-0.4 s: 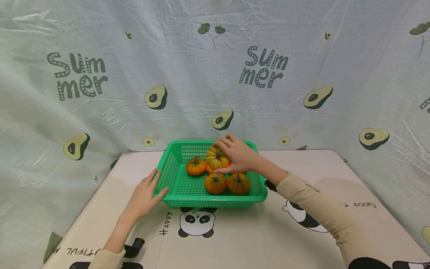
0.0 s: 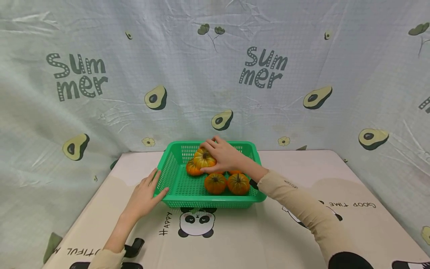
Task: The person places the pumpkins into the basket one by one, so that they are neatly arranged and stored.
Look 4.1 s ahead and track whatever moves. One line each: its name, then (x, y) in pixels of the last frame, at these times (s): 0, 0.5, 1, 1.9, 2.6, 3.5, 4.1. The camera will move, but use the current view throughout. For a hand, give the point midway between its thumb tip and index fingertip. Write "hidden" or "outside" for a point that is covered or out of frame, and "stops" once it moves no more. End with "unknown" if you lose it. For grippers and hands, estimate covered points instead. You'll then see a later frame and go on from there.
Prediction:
small yellow-orange pumpkin: (204, 158) (196, 164) (191, 172) (192, 181) (193, 184) stops
right hand: (197, 160) (188, 164) (184, 172) (184, 180) (185, 182) (190, 171) unknown

